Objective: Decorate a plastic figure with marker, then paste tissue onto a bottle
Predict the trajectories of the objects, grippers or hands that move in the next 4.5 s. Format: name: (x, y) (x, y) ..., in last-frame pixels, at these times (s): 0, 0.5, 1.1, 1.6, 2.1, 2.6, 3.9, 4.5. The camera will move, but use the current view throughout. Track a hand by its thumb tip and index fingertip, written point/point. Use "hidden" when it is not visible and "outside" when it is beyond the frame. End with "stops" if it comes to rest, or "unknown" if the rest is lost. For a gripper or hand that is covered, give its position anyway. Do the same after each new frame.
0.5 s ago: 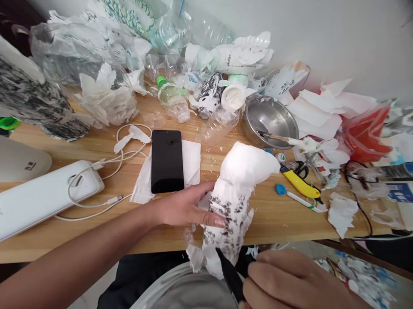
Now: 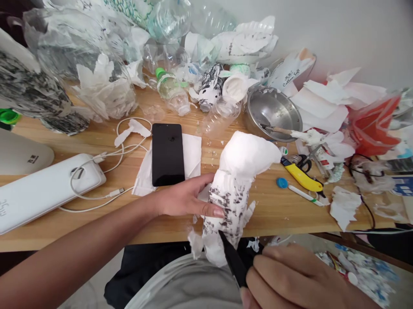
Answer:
white tissue-covered figure with black marks: (231, 196) (233, 195) (233, 202) (232, 205) (232, 209) (231, 203) (227, 198) (217, 195)
black marker pen: hidden (229, 269) (225, 305) outside outside outside outside (352, 245)
left hand: (227, 218)/(232, 194) (229, 217)/(235, 193) (231, 225)/(236, 194) (230, 229)/(236, 194) (229, 235)/(235, 202) (227, 229)/(232, 201) (224, 222)/(221, 199) (210, 217)/(218, 176)

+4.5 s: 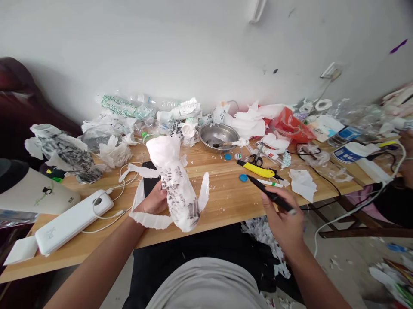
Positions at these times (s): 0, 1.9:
white tissue-covered figure with black marks: (176, 185) (214, 207)
left hand: (168, 191)/(180, 177) (191, 230)/(188, 203)
right hand: (262, 198)/(264, 190) (282, 275)/(287, 284)

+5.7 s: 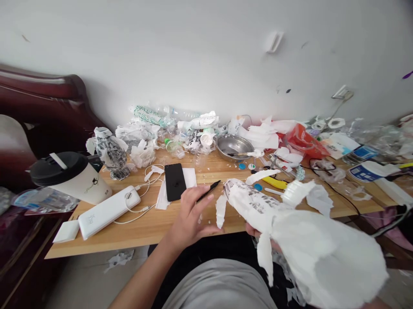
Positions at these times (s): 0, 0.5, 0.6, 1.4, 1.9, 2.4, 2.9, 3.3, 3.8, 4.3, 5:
white tissue-covered figure with black marks: hidden (268, 226) (263, 225) (209, 110) (205, 120) (204, 122) (202, 121) (202, 120) (219, 124) (219, 124) (237, 132)
left hand: (223, 233)/(213, 196) (243, 226)/(247, 194) (246, 230)/(251, 195) (218, 118)/(211, 110) (215, 132)/(204, 122) (213, 134)/(202, 124) (210, 134)/(201, 122) (208, 135)/(199, 125) (204, 146)/(203, 137) (218, 145)/(216, 136) (240, 140)/(232, 123)

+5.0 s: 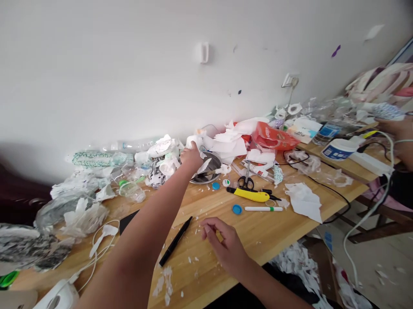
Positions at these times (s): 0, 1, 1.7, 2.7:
white tissue-covered figure with black marks: (200, 153) (119, 175) (123, 166) (130, 169)
clear cut plastic bottle: (164, 197) (164, 197) (172, 191) (160, 203)
left hand: (206, 161)/(192, 144) (103, 177)/(125, 171) (114, 172)/(120, 162) (126, 175)/(131, 167)
right hand: (206, 226)/(200, 228) (179, 202)/(185, 188) (171, 202)/(181, 186) (172, 201)/(184, 185)

